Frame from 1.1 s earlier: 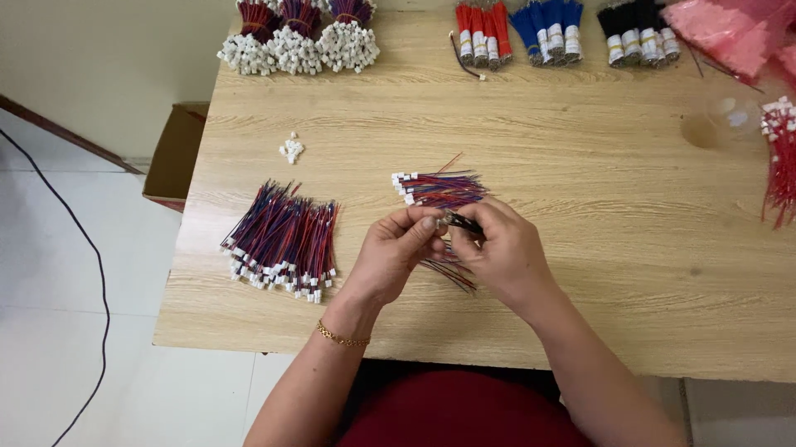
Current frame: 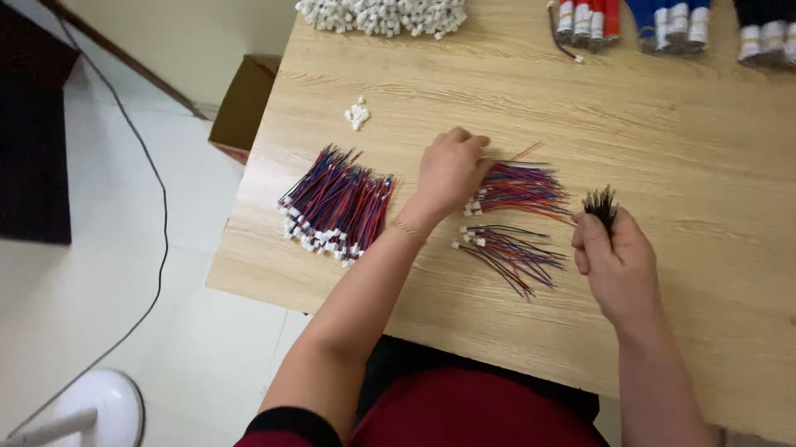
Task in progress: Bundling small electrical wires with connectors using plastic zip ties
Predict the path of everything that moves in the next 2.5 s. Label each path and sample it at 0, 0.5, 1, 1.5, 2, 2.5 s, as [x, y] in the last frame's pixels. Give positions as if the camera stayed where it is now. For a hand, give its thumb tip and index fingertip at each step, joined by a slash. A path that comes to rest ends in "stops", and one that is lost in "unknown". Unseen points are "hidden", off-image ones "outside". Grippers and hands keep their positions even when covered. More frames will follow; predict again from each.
bunch of black wires: [601, 211] [593, 205] [549, 218] [558, 233] [550, 246] [551, 253]
colored wire lead with white connector: hidden [510, 150] [507, 213] [516, 218] [511, 242] [518, 249]
left hand: [494, 160]/[483, 149] [508, 154]/[506, 148] [513, 219]/[519, 206] [507, 229]/[517, 220] [504, 238]/[514, 228] [510, 244]/[517, 236]
right hand: [589, 218]/[582, 223] [575, 209]/[576, 223] [531, 222]/[529, 217] [538, 235]/[539, 232] [534, 248]/[537, 239] [537, 253]/[542, 253]

